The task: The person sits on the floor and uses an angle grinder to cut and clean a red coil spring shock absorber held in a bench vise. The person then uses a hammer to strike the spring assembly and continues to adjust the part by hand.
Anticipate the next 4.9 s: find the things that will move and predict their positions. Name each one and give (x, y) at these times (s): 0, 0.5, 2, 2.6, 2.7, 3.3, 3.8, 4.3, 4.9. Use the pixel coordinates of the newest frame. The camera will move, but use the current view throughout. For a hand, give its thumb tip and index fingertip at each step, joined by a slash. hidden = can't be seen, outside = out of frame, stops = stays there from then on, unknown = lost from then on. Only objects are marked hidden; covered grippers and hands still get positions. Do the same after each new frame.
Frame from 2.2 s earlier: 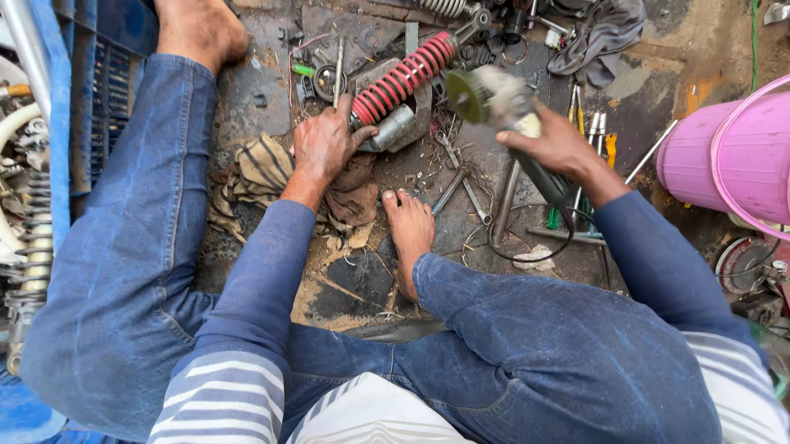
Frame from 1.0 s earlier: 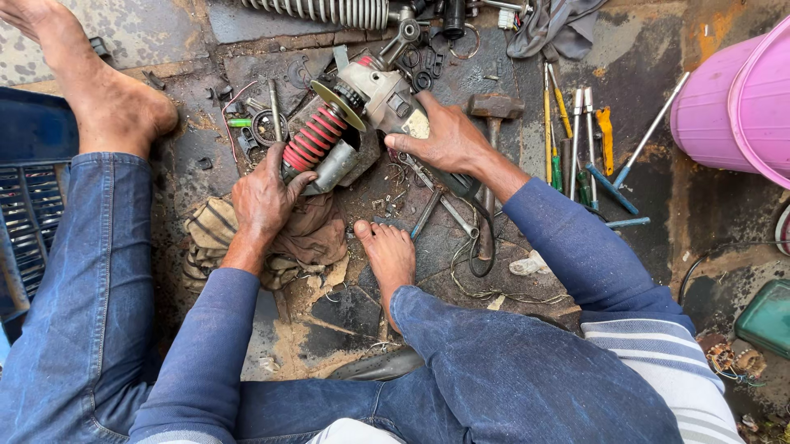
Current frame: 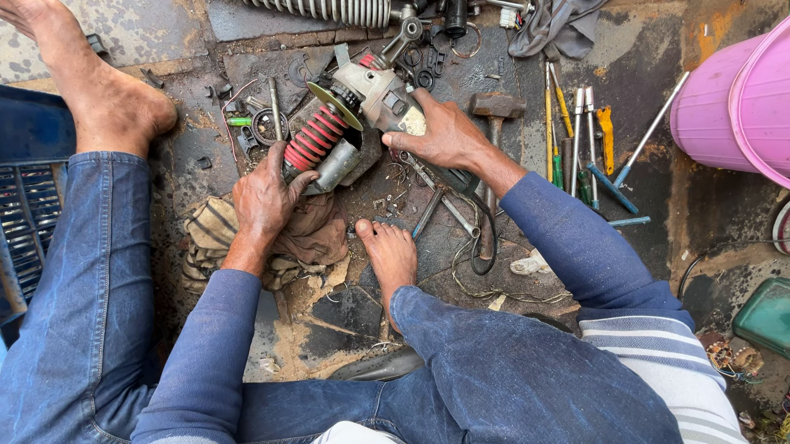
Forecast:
red coil spring shock absorber: (331, 121) (330, 121) (329, 100) (330, 101) (334, 104) (331, 124) (329, 122) (321, 124) (315, 120)
angle grinder with green disc: (400, 111) (399, 110) (516, 175) (483, 147) (478, 140) (417, 112) (404, 110) (410, 111) (403, 102)
left hand: (319, 175)/(282, 141) (319, 173)/(282, 140) (323, 147)/(287, 138) (325, 149)/(284, 132) (323, 155)/(282, 136) (316, 179)/(280, 148) (317, 172)/(281, 143) (317, 170)/(278, 145) (318, 162)/(278, 152)
right hand: (386, 143)/(411, 109) (385, 143)/(414, 105) (511, 188)/(521, 186) (475, 160)/(487, 152) (467, 153)/(478, 134) (399, 145)/(427, 106) (386, 142)/(415, 108) (393, 137)/(424, 82) (382, 129)/(425, 69)

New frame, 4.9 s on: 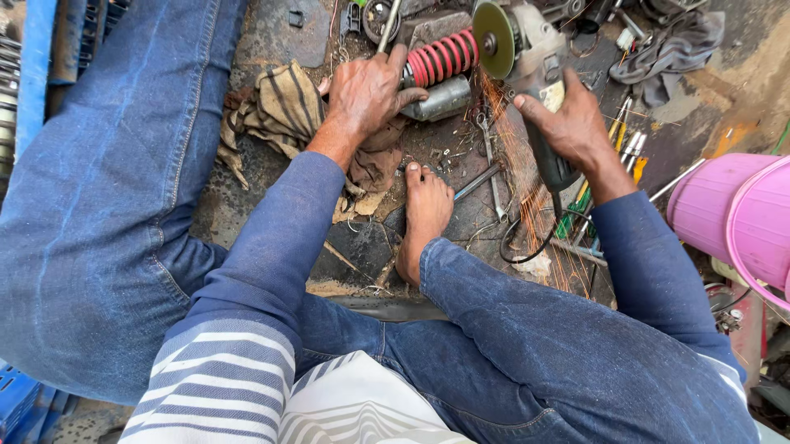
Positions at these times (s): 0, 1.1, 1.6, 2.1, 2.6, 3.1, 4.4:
red coil spring shock absorber: (454, 53) (470, 54) (470, 58) (457, 90) (452, 84) (440, 87) (435, 77)
angle grinder with green disc: (543, 86) (590, 230) (588, 187) (594, 170) (555, 154) (527, 118) (521, 106)
left hand: (428, 97)/(393, 62) (440, 95)/(402, 45) (425, 105)/(396, 62) (403, 141)/(383, 91) (408, 133)/(383, 87) (409, 131)/(382, 93) (408, 124)/(377, 84)
right hand: (516, 101)/(574, 67) (586, 241)/(583, 240) (579, 200)/(578, 194) (588, 183)/(594, 154) (536, 167)/(559, 133) (503, 132)/(549, 101) (495, 127)/(532, 94)

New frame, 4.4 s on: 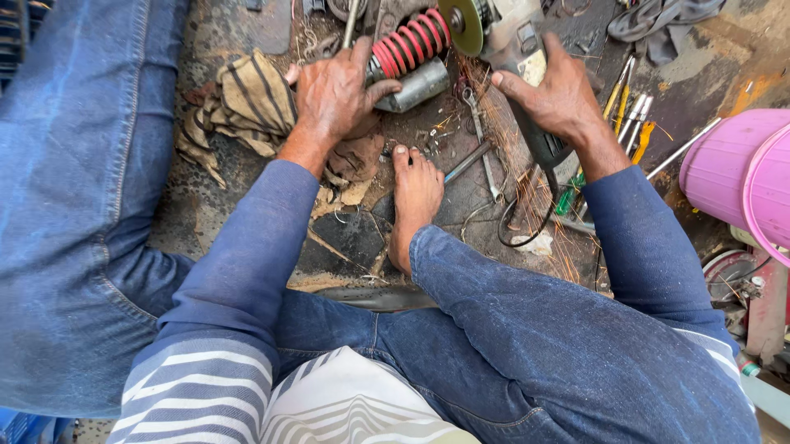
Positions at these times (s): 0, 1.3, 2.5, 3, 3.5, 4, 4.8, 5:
red coil spring shock absorber: (426, 35) (442, 37) (421, 41) (419, 37) (418, 38) (431, 30) (440, 49) (440, 50)
angle grinder with green disc: (523, 59) (599, 215) (512, 66) (516, 56) (513, 57) (534, 77) (558, 139) (558, 137)
left hand: (400, 91)/(363, 48) (389, 101)/(363, 44) (391, 94)/(357, 52) (395, 93)/(358, 47) (395, 90)/(356, 53) (395, 89)/(357, 57) (388, 111)/(360, 56) (389, 110)/(360, 56)
right hand: (496, 85)/(535, 45) (595, 225)/(589, 212) (492, 78)/(531, 45) (496, 74)/(538, 34) (491, 74)/(535, 37) (517, 89)/(544, 62) (551, 148)/(563, 119) (549, 146)/(579, 117)

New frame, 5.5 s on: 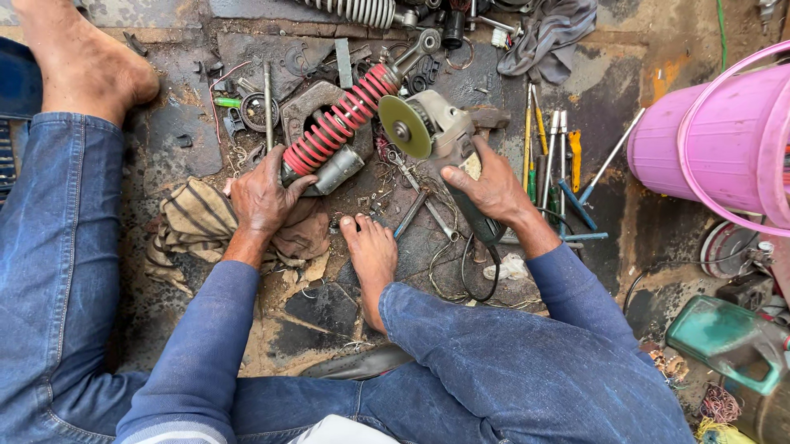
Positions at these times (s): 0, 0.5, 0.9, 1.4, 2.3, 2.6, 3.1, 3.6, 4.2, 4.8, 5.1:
red coil spring shock absorber: (342, 120) (334, 124) (332, 125) (329, 122) (338, 116) (342, 126) (343, 128) (331, 133) stops
angle grinder with green disc: (459, 155) (418, 133) (413, 125) (412, 119) (480, 157) (460, 157) (446, 155) (414, 133) (414, 127) stops
left hand: (319, 180)/(281, 147) (318, 176)/(283, 146) (319, 175)/(283, 150) (322, 171)/(283, 148) (320, 174)/(284, 154) (320, 186)/(284, 153) (319, 185)/(283, 154) (318, 182)/(282, 165) (322, 180)/(283, 164) (322, 177)/(282, 161) (319, 175)/(278, 159)
right hand: (444, 174)/(476, 134) (405, 154)/(431, 120) (397, 144)/(431, 102) (395, 141)/(426, 98) (460, 173)/(497, 135) (446, 177)/(481, 134) (434, 180)/(457, 144) (398, 157)/(427, 114) (398, 151)/(429, 111) (397, 149)/(427, 105) (396, 149)/(428, 104)

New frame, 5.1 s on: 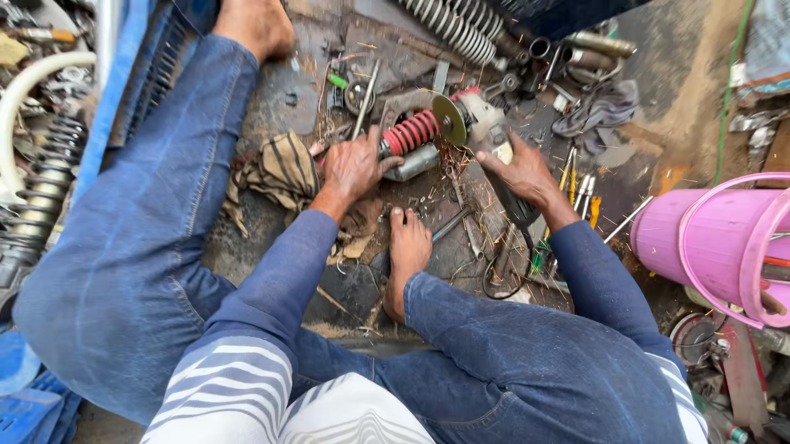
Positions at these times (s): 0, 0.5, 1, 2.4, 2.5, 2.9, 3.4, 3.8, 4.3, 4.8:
angle grinder with green disc: (494, 142) (537, 176) (527, 194) (521, 205) (512, 188) (493, 156) (489, 153) (490, 155) (489, 153) (503, 161)
left hand: (404, 161)/(373, 137) (401, 169)/(374, 142) (396, 176)/(375, 139) (395, 172)/(371, 137) stops
right hand: (480, 158)/(511, 132) (527, 181)/(542, 164) (522, 202)/(534, 181) (510, 211)/(528, 189) (501, 198)/(518, 178) (478, 167)/(504, 145) (475, 167)/(506, 145) (474, 167)/(506, 144) (471, 168)/(506, 143) (484, 169)/(512, 144)

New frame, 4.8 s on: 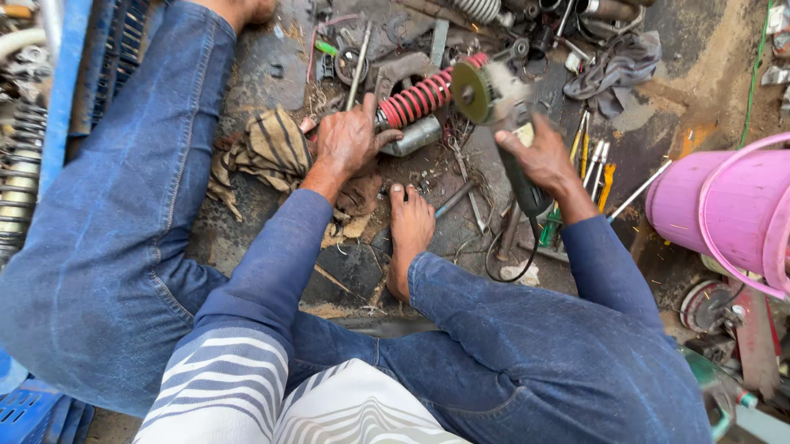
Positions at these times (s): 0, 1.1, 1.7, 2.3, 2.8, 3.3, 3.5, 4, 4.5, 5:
red coil spring shock absorber: (431, 92) (434, 90) (435, 90) (434, 87) (414, 60) (396, 48) (395, 36) (360, 24) (375, 38) (408, 51)
angle grinder with green disc: (515, 126) (573, 189) (563, 191) (557, 192) (559, 194) (550, 191) (551, 192) (553, 190) (551, 191) (547, 193)
left hand: (401, 136)/(366, 108) (394, 140)/(363, 106) (393, 140)/(361, 103) (392, 136)/(358, 104) (375, 102)/(363, 112) (333, 71)/(365, 95) (364, 73)/(355, 86) (338, 9)/(338, 37) (359, 81)/(337, 56) (356, 123)/(352, 93)
right hand: (494, 135)/(525, 106) (586, 197)/(571, 182) (594, 198)/(550, 195) (588, 200)/(545, 199) (394, 198)/(397, 183) (510, 190)/(488, 188) (585, 196)/(540, 198) stops

